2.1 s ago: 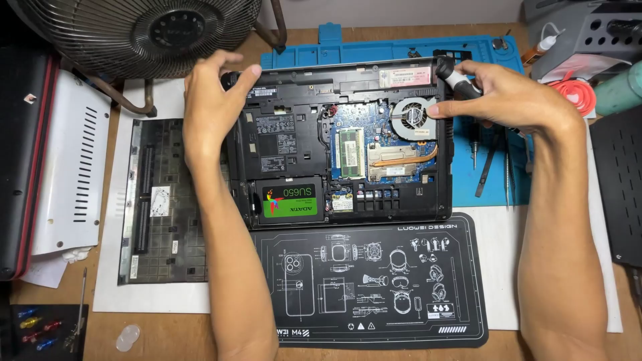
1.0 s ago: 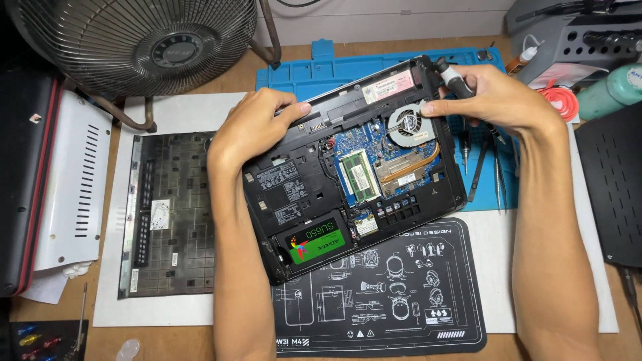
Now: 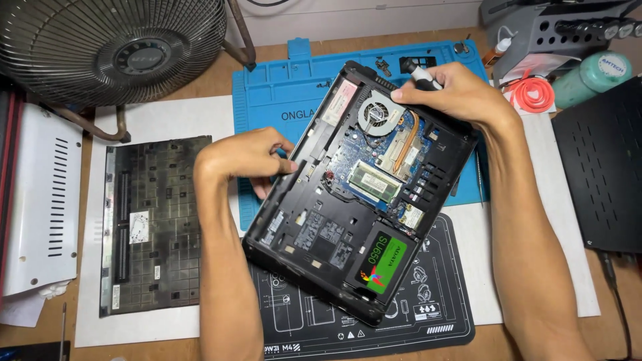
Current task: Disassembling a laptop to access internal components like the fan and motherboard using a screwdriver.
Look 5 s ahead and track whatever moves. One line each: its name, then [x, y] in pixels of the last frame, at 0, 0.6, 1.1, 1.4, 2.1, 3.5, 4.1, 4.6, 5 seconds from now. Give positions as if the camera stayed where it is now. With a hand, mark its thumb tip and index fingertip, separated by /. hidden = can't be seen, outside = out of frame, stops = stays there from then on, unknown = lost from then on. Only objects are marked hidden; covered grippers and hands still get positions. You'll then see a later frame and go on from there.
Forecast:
open black laptop: [361, 191] [365, 194] [356, 194] [355, 196] [356, 175] [360, 215] [362, 224] stops
black and white screwdriver: [425, 81] [419, 70] [409, 73] [421, 80] [444, 69] [397, 97] [392, 110] [446, 156] [522, 307]
left hand: [295, 168]/[293, 157] [305, 151]/[327, 124] [321, 105]/[338, 85] [328, 111]/[343, 87] [285, 98]/[275, 52] [268, 166]/[276, 147] [277, 156]/[262, 164] [328, 140]/[310, 138] [333, 140]/[308, 138]
right hand: [391, 94]/[414, 105] [386, 92]/[407, 99] [377, 93]/[391, 99] [383, 87]/[427, 103] [407, 71]/[436, 90] [370, 126]/[397, 119] [373, 138]/[378, 128] [413, 167]/[424, 155] [484, 300]/[472, 294]

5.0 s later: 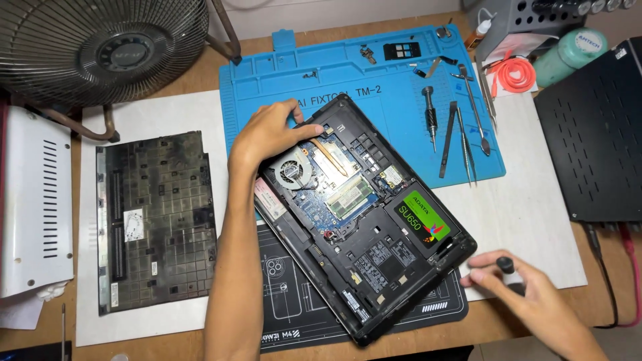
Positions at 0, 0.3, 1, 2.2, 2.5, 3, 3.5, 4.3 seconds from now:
open black laptop: [356, 215] [359, 212] [357, 209] [436, 208] [430, 205] [437, 212] stops
black and white screwdriver: [513, 280] [505, 281] [496, 278] [537, 126] [512, 115] [511, 100] [455, 76] [415, 50]
left hand: [322, 129]/[298, 128] [324, 129]/[298, 128] [321, 120]/[300, 131] [352, 206]/[324, 220] [345, 209]/[327, 224] [354, 211]/[332, 229] [361, 206]/[329, 224] [302, 105]/[300, 127]
right hand: [476, 276]/[465, 271] [468, 273]/[454, 274] [462, 273]/[466, 283] [510, 119]/[510, 124] [484, 107]/[508, 135] [480, 99]/[504, 110] [443, 89]/[453, 96] [401, 59]/[405, 64]

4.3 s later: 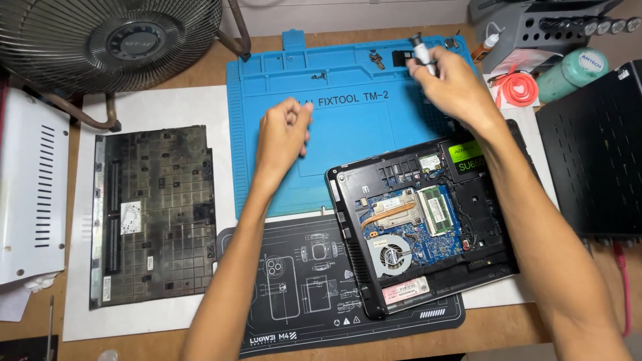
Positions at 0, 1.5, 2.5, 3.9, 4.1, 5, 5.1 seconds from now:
black and white screwdriver: [424, 57] [353, 58] [371, 50] [388, 103] [367, 119] [351, 129] [351, 128]
tiny black screw: hidden hidden [315, 68] [346, 152] [340, 160] hidden hidden
left hand: [310, 105]/[306, 127] [311, 85]/[313, 72] [313, 71]/[308, 66] [339, 135]/[352, 132] [342, 159]/[353, 146] [341, 155]/[360, 141] [341, 154]/[358, 148]
right hand: [410, 65]/[413, 70] [348, 61]/[353, 49] [377, 47]/[381, 34] [383, 113]/[396, 87] [362, 136]/[361, 111] [349, 143]/[334, 117] [347, 140]/[335, 119]

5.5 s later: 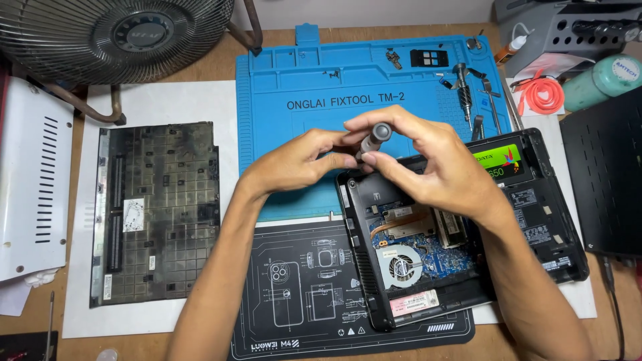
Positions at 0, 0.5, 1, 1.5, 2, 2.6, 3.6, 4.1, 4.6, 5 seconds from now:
black and white screwdriver: [372, 142] [372, 139] [376, 144] [378, 146] [369, 139] [372, 140] [368, 140] [393, 127] [363, 65] [351, 50]
left hand: [357, 162]/[382, 141] [360, 169]/[382, 144] [365, 178]/[363, 160] [365, 170]/[365, 162] [359, 161]/[374, 154] [361, 173]/[369, 167] [361, 175]/[373, 168] [353, 152]/[371, 139] [320, 76]/[321, 72] [313, 78]/[318, 71]
right hand: [367, 155]/[350, 127] [369, 154]/[362, 135] [360, 164]/[370, 142] [353, 168]/[365, 145] [366, 159]/[354, 119] [361, 161]/[369, 141] [361, 156]/[375, 139] [379, 146]/[376, 131] [354, 72]/[351, 59] [343, 55]/[341, 45]

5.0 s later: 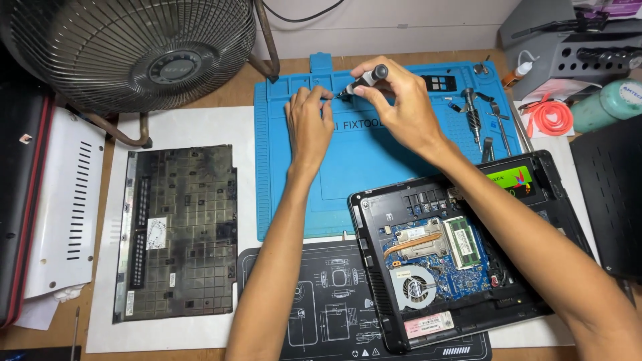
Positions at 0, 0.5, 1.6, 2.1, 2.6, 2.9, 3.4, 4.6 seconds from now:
black and white screwdriver: [363, 82] [370, 76] [423, 82] [539, 122] [531, 156] [529, 156] [527, 170] [461, 195]
tiny black screw: hidden [331, 98] [359, 109] [445, 152] [446, 192] [448, 193] [443, 194] hidden
left hand: [326, 104]/[331, 98] [332, 99]/[334, 99] [357, 113]/[354, 108] [437, 158]/[439, 147] [436, 196]/[438, 179] [438, 200]/[441, 185] [439, 203]/[441, 184] [435, 201]/[440, 203]
right hand: [356, 87]/[354, 77] [365, 81]/[363, 68] [421, 85]/[422, 70] [538, 124]/[547, 102] [514, 169]/[514, 150] [514, 171]/[517, 143] [504, 194]/[529, 161] [451, 221]/[443, 180]

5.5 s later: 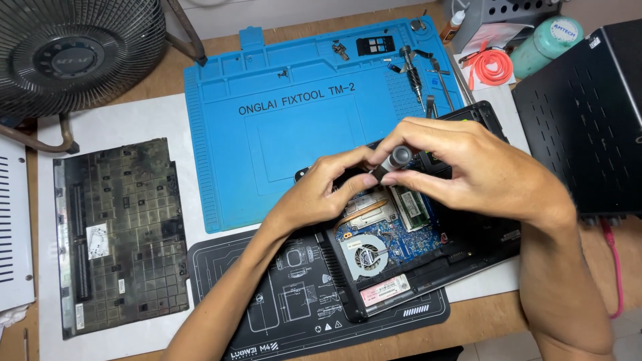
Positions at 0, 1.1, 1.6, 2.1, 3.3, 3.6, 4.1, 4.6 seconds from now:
black and white screwdriver: [390, 163] [388, 164] [383, 157] [391, 154] [315, 55] [314, 57] stops
left hand: [375, 176]/[388, 173] [378, 183]/[384, 178] [377, 181]/[370, 176] [378, 187]/[385, 170] [278, 84]/[278, 81] [277, 86]/[282, 81] [277, 86]/[281, 83] [282, 84]/[281, 83]
right hand: [388, 180]/[377, 164] [389, 177]/[375, 162] [380, 176]/[372, 169] [382, 176]/[378, 170] [311, 57]/[305, 47] [310, 61]/[303, 49] stops

